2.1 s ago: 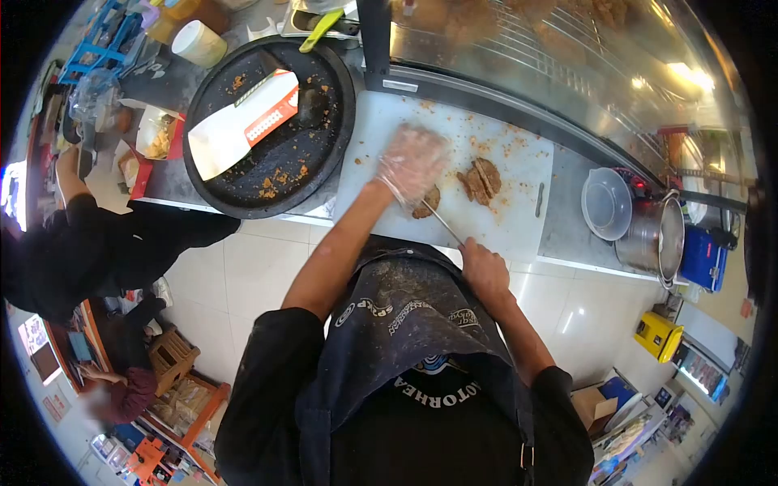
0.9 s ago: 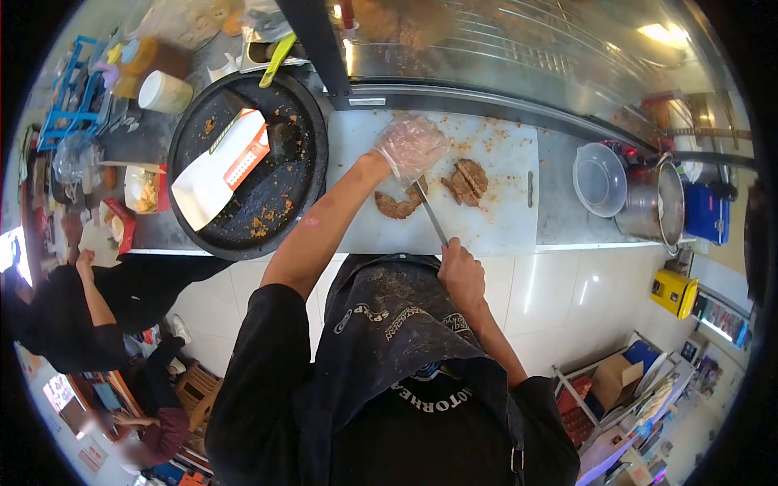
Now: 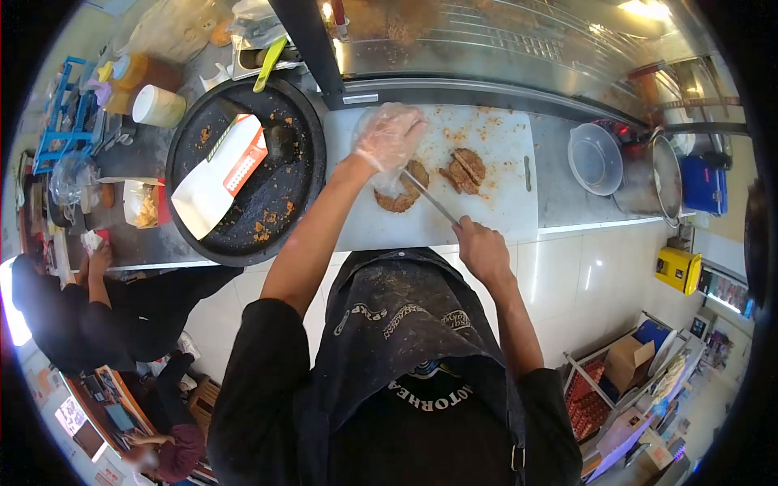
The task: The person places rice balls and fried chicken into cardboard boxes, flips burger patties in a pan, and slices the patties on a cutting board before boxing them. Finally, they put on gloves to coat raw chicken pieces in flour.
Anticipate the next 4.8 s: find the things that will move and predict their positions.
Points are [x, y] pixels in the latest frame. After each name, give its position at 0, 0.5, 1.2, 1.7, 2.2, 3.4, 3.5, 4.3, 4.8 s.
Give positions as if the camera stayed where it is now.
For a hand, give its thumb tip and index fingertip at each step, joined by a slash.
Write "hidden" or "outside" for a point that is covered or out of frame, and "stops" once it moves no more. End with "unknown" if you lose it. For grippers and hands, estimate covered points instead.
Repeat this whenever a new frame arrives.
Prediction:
red-handled knife: [436, 204] [434, 217] [430, 204] [448, 195] [468, 193] [482, 193] [491, 195] [530, 228] [507, 204]
sliced burger patty: [405, 190] [405, 190] [405, 190] [405, 190] [412, 181] [189, 193] [190, 194] [203, 199] [203, 199]
sliced burger patty: [463, 171] [463, 171] [463, 171] [463, 171] [463, 171] [463, 171] [463, 171] [460, 175] [261, 186]
left hand: [423, 129]/[416, 125] [388, 167]/[381, 162] [376, 159]/[375, 150] [371, 186]/[369, 174] [396, 214]/[407, 191] [210, 186]/[189, 184] [220, 179]/[188, 174] [456, 177]/[463, 177] [278, 164]/[267, 158]
right hand: [455, 230]/[465, 230] [456, 228]/[464, 224] [453, 212]/[459, 205] [483, 226]/[493, 227] [492, 237]/[501, 243] [501, 234]/[505, 238] [510, 237]/[513, 245] [526, 258]/[523, 268] [518, 240]/[520, 243]

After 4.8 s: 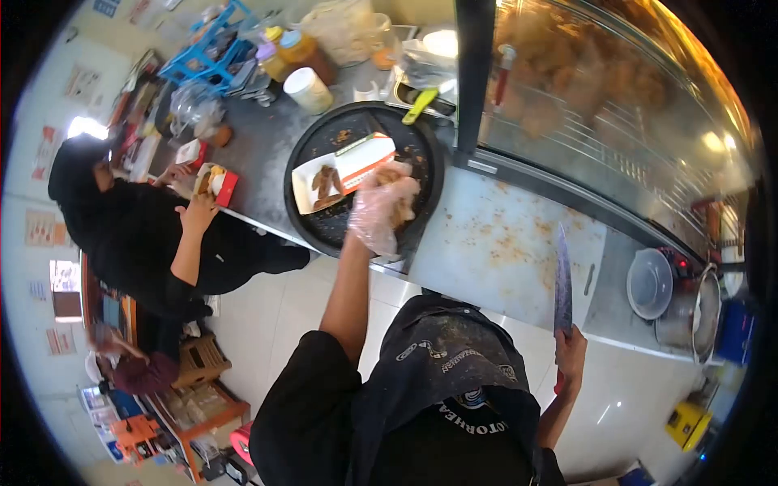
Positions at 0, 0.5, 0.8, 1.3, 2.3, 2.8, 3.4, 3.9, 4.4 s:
red-handled knife: [563, 295] [548, 261] [527, 257] [529, 258] [536, 267] stops
sliced burger patty: [395, 194] [332, 180] stops
left hand: [413, 185]/[406, 177] [299, 173]/[297, 173] [324, 170]/[320, 167] [324, 169]/[318, 166] [489, 292]/[505, 242] [494, 278]/[506, 247] [460, 274]/[460, 243] [465, 270]/[467, 250] [458, 275]/[457, 257]
right hand: [561, 330]/[561, 334] [561, 303]/[564, 303] [551, 297]/[556, 279] [550, 297]/[560, 272] [515, 251]/[516, 245] [535, 223]/[532, 217] [620, 219]/[625, 212] [686, 236]/[691, 218] [712, 246]/[723, 225]

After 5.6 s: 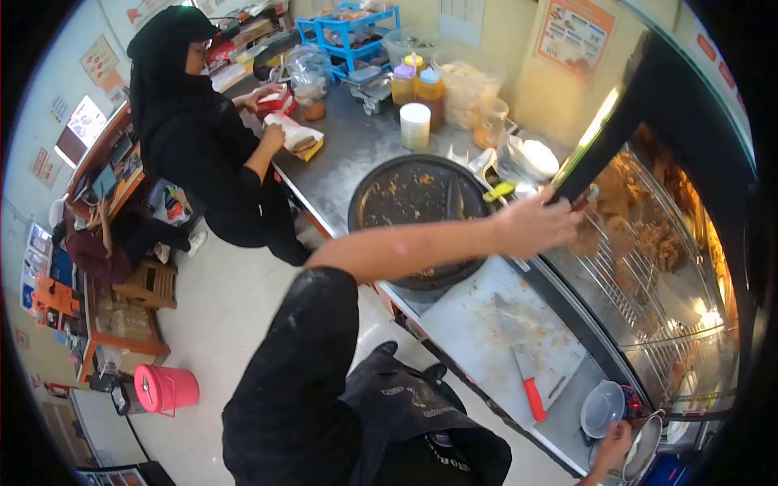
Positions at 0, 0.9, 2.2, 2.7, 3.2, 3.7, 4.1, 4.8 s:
left hand: [543, 253]/[574, 234] outside outside unknown
right hand: [612, 426]/[617, 424] outside outside unknown

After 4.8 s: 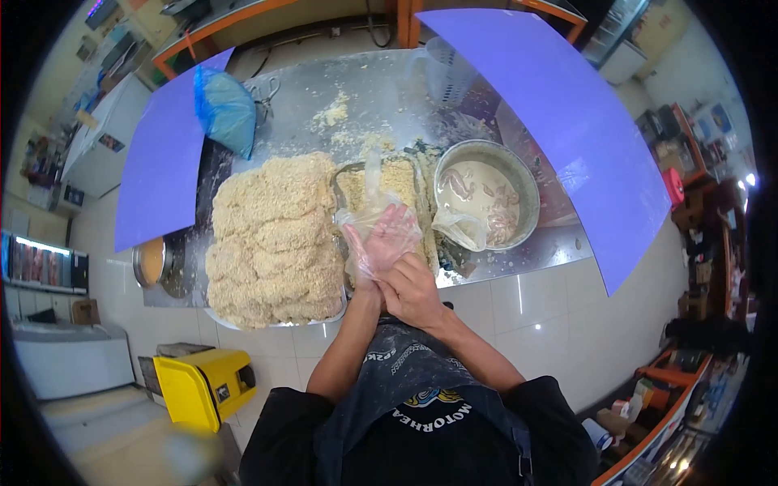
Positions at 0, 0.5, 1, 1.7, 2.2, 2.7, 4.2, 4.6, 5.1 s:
left hand: [339, 225]/[390, 204] [346, 212]/[378, 189] [361, 201]/[374, 191] [436, 223]/[433, 216] [503, 235]/[514, 213] [499, 231]/[500, 225] [512, 236]/[516, 222] [500, 238]/[506, 229] [490, 233]/[493, 230]
right hand: [383, 279]/[381, 275] [392, 279]/[391, 273] [394, 305]/[395, 303] [450, 246]/[447, 234] [493, 194]/[477, 188] [510, 204]/[489, 189] [532, 194]/[503, 180] [530, 197]/[506, 180] [522, 189]/[511, 175]

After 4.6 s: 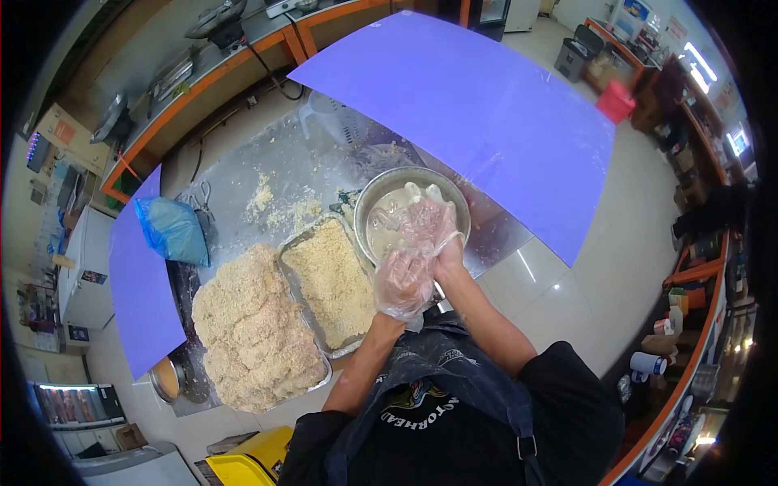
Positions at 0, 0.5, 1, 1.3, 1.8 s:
left hand: [426, 265]/[427, 256] [415, 264]/[415, 261] [415, 263]/[414, 260] [417, 256]/[413, 253] [411, 260]/[402, 251]
right hand: [448, 207]/[420, 201] [434, 205]/[420, 195] [428, 206]/[407, 195] [402, 230]/[392, 233] [410, 225]/[394, 230]

